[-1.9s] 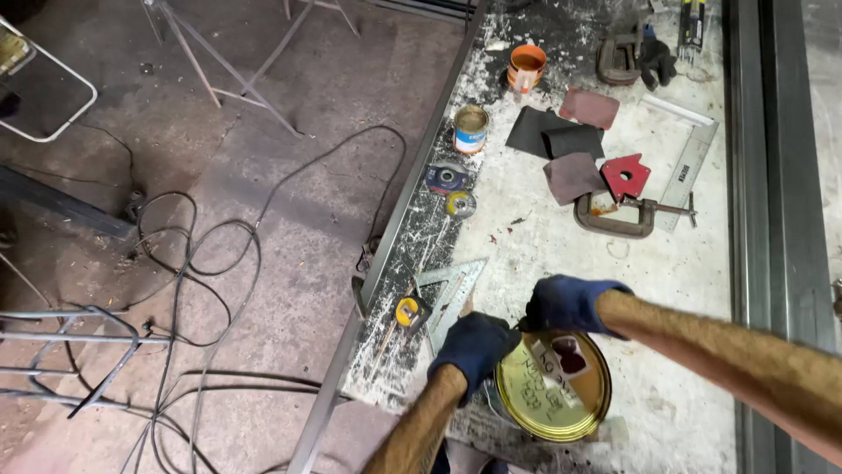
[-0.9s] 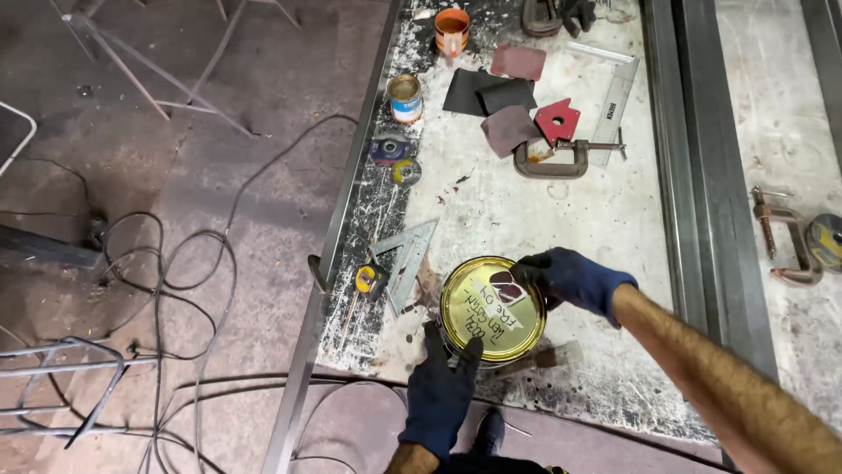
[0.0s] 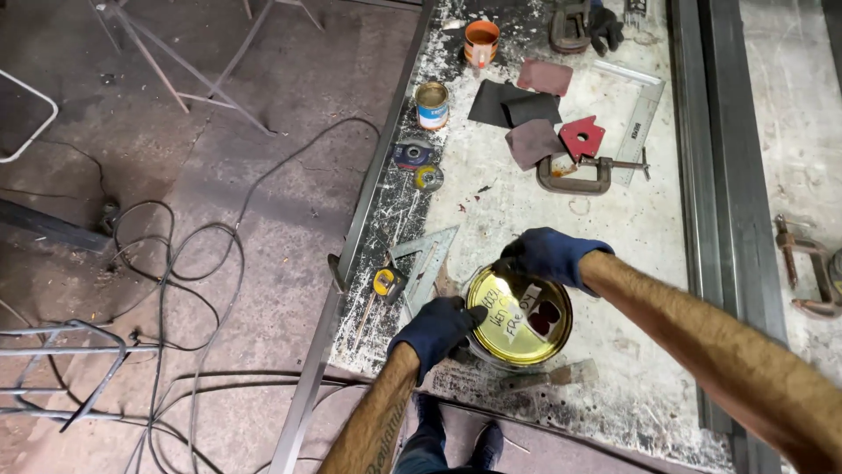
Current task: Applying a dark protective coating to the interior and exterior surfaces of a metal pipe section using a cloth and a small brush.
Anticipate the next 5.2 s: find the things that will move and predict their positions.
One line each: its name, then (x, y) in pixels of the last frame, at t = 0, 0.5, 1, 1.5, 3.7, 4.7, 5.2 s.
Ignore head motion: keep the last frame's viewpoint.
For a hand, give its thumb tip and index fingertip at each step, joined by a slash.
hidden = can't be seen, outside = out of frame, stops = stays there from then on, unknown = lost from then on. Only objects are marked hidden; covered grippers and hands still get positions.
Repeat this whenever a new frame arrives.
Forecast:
paint can with gold lid: (518, 315) (517, 308) (523, 293) (523, 287) (596, 306) hidden hidden
left hand: (492, 307)/(470, 310) (480, 315)/(467, 315) (522, 246)/(519, 239) (488, 259)/(483, 269) unknown
right hand: (506, 266)/(504, 247) (504, 268)/(503, 272) (562, 283)/(563, 300) (517, 248)/(515, 246) unknown

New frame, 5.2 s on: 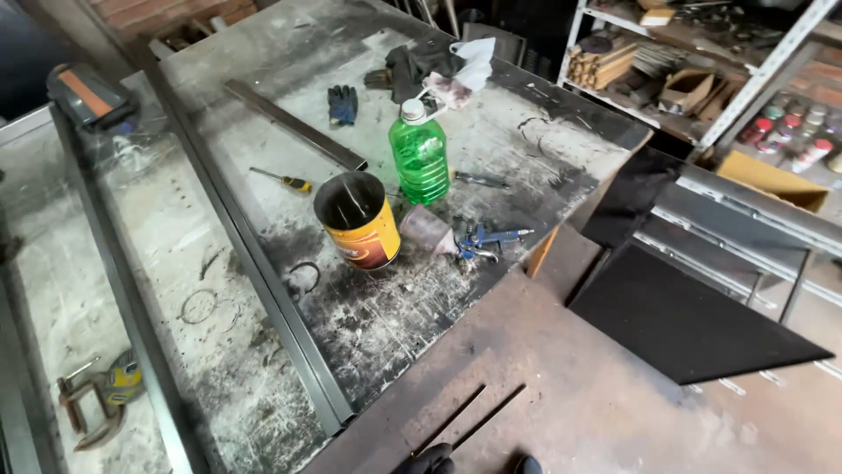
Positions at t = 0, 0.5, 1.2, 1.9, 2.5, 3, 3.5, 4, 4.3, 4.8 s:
blue spray gun body: (487, 242) (487, 242) (487, 242) (514, 240) (494, 250) (444, 274) (436, 306) (456, 299) (462, 294) (452, 287)
paint-stained cylindrical spray gun cup: (428, 230) (428, 230) (428, 230) (472, 232) (476, 211) (447, 214) (451, 251) (469, 246) (479, 251) (464, 230)
right hand: (746, 439)/(730, 434) (680, 363)/(665, 360) (512, 252)/(500, 241) (531, 279)/(508, 256) (505, 292)/(500, 283) (453, 305)/(447, 303) (485, 288)/(469, 292) (492, 281)/(441, 252) (499, 289)/(467, 267) (472, 254)/(439, 221)

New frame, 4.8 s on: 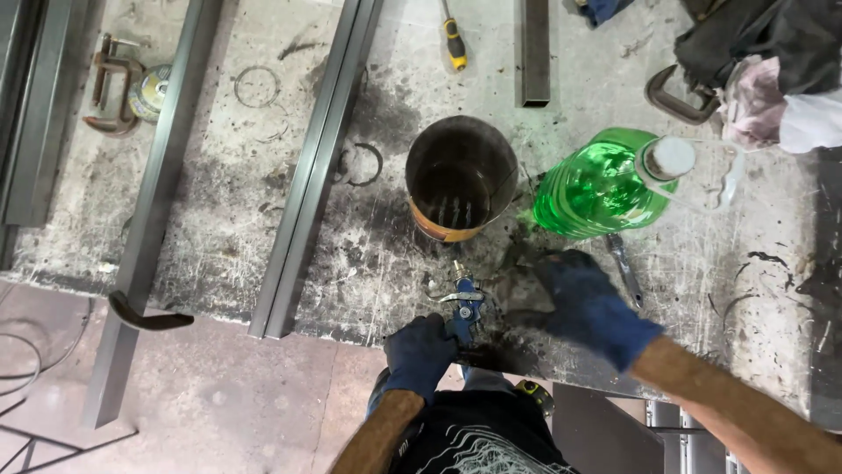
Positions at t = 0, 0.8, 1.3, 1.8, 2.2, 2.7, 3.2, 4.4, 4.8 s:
blue spray gun body: (464, 309) (444, 307) (444, 306) (447, 297) (441, 293) (443, 285) (432, 289) (412, 291) (402, 269)
paint-stained cylindrical spray gun cup: (529, 298) (529, 303) (525, 295) (526, 288) (519, 284) (519, 281) (508, 289) (482, 294) (506, 287)
left hand: (456, 338)/(441, 337) (428, 327)/(416, 333) (441, 332)/(418, 336) (442, 323)/(422, 325) (438, 321)/(419, 318) (438, 312)/(419, 311) (411, 302)/(405, 304) (387, 300)/(378, 300) (389, 288)/(375, 287)
right hand: (513, 313)/(521, 238) (617, 321)/(551, 300) (550, 291)/(533, 266) (555, 260)/(524, 261) (535, 293)/(531, 245) (555, 253)/(529, 257) (544, 264)/(518, 262) (494, 313)/(504, 260) (517, 312)/(531, 263)

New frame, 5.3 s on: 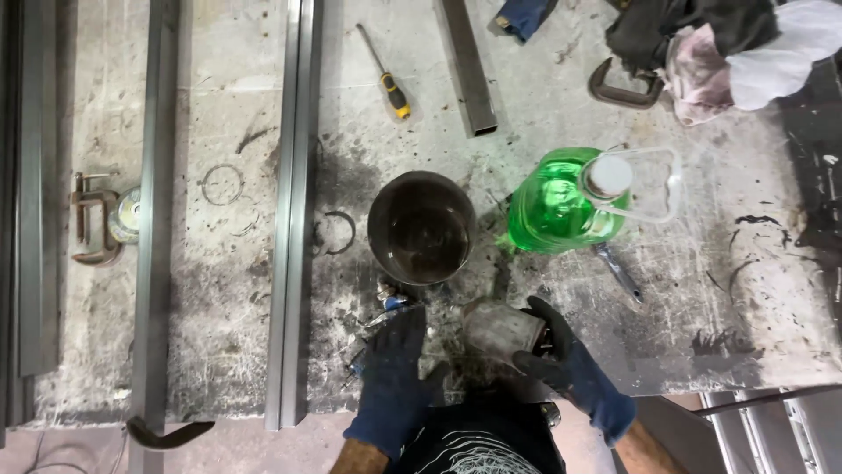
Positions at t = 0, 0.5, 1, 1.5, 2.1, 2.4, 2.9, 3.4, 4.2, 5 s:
paint-stained cylindrical spray gun cup: (505, 332) (526, 349) (385, 227) (404, 231) (365, 200) (386, 206) (366, 205) (396, 184) (398, 188) (411, 202)
small dark-handled paintbrush: (617, 273) (617, 273) (612, 274) (468, 228) hidden hidden hidden hidden (418, 221) hidden
left hand: (445, 369)/(421, 314) (530, 378)/(523, 309) (420, 268)/(356, 189) (424, 273)/(386, 192) (387, 254)/(348, 172) (408, 252)/(364, 158) (386, 219)/(327, 166) (401, 217)/(378, 140) (419, 222)/(385, 146) (414, 244)/(402, 149)
right hand: (518, 357)/(529, 301) (569, 329)/(557, 292) (636, 305)/(641, 310) (486, 272)/(493, 246) (437, 226)/(452, 207) (465, 214)/(476, 207) (427, 211)/(447, 199) (448, 237)/(455, 237) (457, 217)/(449, 203) (423, 216)/(429, 204)

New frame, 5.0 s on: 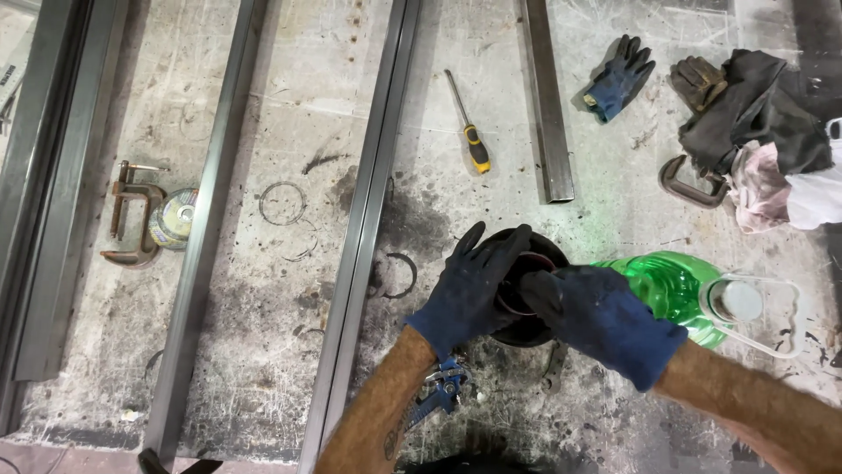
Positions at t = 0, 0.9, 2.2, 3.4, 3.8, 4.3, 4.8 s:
paint-stained cylindrical spray gun cup: (522, 283) (530, 286) (530, 285) (528, 284) (527, 291) (516, 288) (512, 304)
small dark-handled paintbrush: hidden (533, 287) (553, 279) hidden (541, 280) (543, 301) (529, 326)
open yellow tin can: (521, 288) (521, 288) (521, 288) (521, 288) (521, 288) (521, 288) (511, 305)
left hand: (511, 322)/(530, 232) (510, 330)/(522, 241) (515, 320)/(522, 252) (506, 322)/(527, 250) (506, 320)/(524, 252) (516, 294)/(517, 259) (507, 309)/(501, 286)
right hand: (539, 303)/(545, 292) (576, 324)/(545, 285) (552, 326)/(564, 303) (538, 323)/(540, 299) (548, 322)/(551, 297) (543, 330)/(547, 300) (532, 359)/(532, 329)

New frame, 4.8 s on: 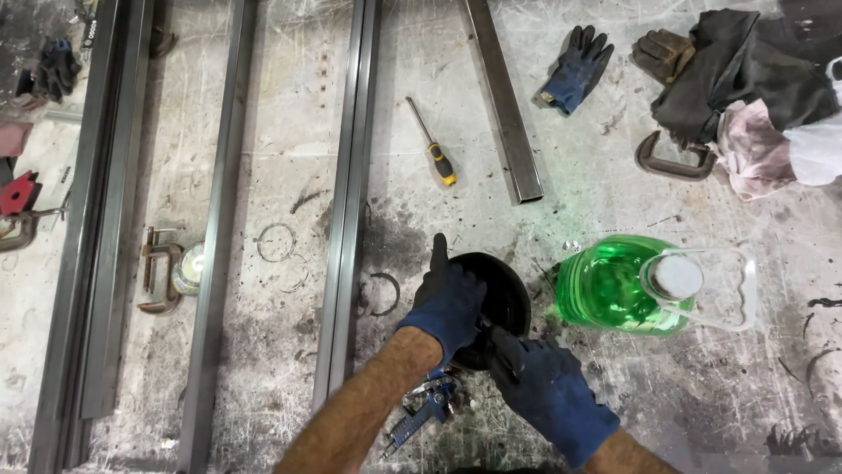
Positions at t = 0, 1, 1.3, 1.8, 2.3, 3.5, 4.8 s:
paint-stained cylindrical spray gun cup: (482, 309) (498, 342) (499, 338) (499, 342) (481, 354) (482, 349) (398, 359)
small dark-handled paintbrush: (489, 329) (512, 360) (505, 369) (499, 362) (495, 348) (514, 365) hidden
open yellow tin can: (480, 311) (496, 346) stops
left hand: (476, 315)/(471, 293) (481, 374)/(495, 320) (483, 371)/(502, 325) (491, 367)/(506, 308) (503, 383)/(465, 308) (497, 378)/(464, 299) (429, 407)/(359, 299)
right hand: (496, 361)/(492, 332) (519, 380)/(510, 359) (521, 391)/(506, 366) (521, 393)/(508, 367) (513, 380)/(497, 354) (569, 389)/(555, 365) (490, 363)/(493, 367)

